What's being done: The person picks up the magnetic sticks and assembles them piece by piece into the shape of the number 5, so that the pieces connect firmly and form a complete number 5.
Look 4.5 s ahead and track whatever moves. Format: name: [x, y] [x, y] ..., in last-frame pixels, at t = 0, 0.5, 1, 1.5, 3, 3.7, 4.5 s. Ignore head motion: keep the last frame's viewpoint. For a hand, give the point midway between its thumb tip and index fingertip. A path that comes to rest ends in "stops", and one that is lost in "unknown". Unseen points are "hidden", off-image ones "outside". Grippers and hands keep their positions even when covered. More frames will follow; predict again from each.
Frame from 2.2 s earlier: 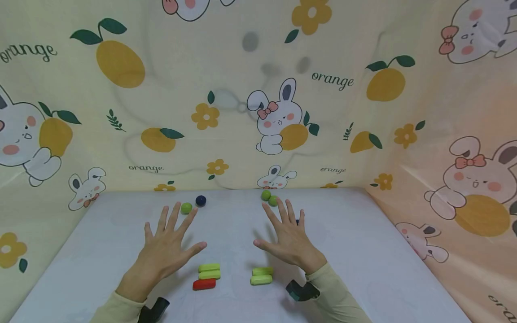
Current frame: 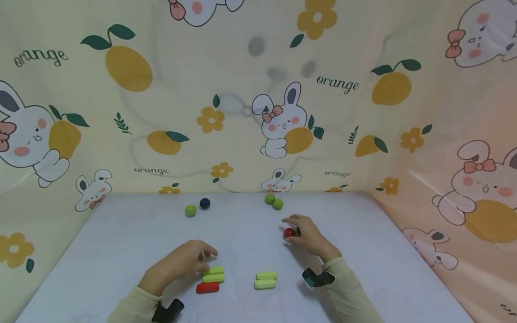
lime green magnetic stick: [214, 270] [214, 269] [214, 264] [216, 248] [226, 244] [230, 249] [242, 237]
red magnetic ball: [289, 234] [289, 234] [289, 232] [287, 225] [251, 245] [247, 250] [257, 236]
left hand: [218, 263] [216, 267] [216, 264] [219, 250] [230, 247] [234, 250] [231, 245]
right hand: [289, 230] [290, 234] [291, 232] [289, 225] [254, 245] [249, 249] [259, 236]

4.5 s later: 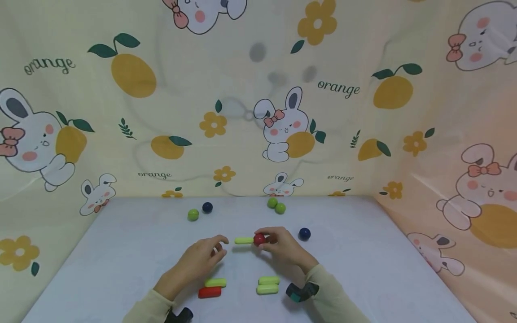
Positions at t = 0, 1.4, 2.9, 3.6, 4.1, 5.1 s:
green magnetic ball: [193, 214] [193, 214] [193, 218] [207, 222] [223, 233] [235, 239]
left hand: [233, 249] [210, 228] [201, 217] [215, 222] [229, 233] [242, 238]

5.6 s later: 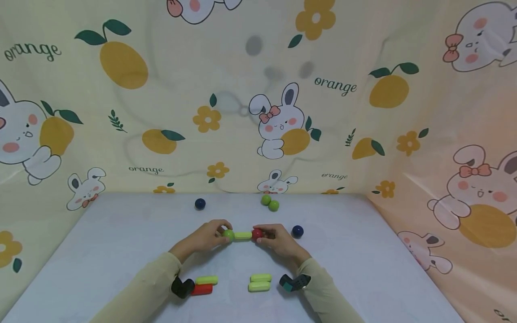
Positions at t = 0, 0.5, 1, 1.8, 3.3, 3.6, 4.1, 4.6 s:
lime green magnetic stick: [207, 280] [207, 280] [207, 280] [207, 280] [207, 280] [207, 280] [209, 279] [210, 270]
left hand: [236, 235] [235, 234] [227, 231] [222, 233] [217, 267] [215, 275] [213, 279] [216, 269]

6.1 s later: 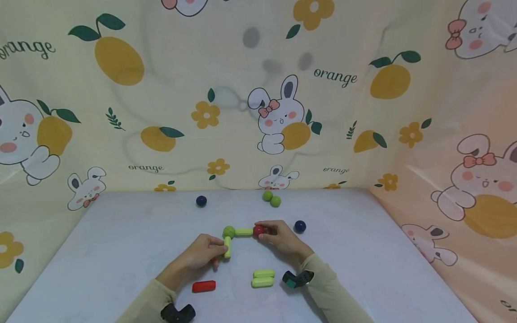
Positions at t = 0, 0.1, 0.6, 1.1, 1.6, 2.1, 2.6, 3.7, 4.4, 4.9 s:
dark blue magnetic ball: [300, 226] [300, 226] [300, 226] [300, 226] [300, 226] [300, 226] [300, 226] [300, 226] [300, 226] [311, 229]
left hand: [232, 247] [233, 247] [234, 247] [236, 249] [230, 241] [233, 235] stops
right hand: [262, 230] [261, 231] [262, 231] [261, 231] [261, 231] [261, 231] [261, 231] [265, 225] [300, 212] [308, 228]

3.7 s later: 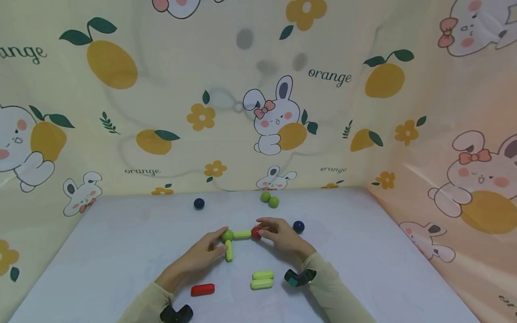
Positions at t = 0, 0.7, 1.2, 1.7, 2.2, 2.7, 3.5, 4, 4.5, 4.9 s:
dark blue magnetic ball: [299, 227] [299, 227] [309, 229] [293, 228] [263, 237] [244, 255] [232, 264] [229, 266] stops
right hand: [263, 226] [298, 212] [306, 228] [294, 228] [266, 238] [247, 256] [236, 265] [232, 267] [230, 263] [231, 259]

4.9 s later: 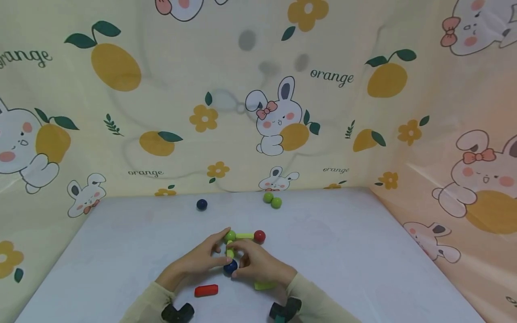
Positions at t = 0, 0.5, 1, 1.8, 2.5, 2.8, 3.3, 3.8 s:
lime green magnetic stick: [266, 276] [266, 276] [266, 276] [266, 276] [266, 276] [266, 275] [258, 268] [251, 265]
right hand: [234, 259] [242, 248] [248, 242] [266, 264] [271, 270] [272, 272] [265, 265] [258, 263]

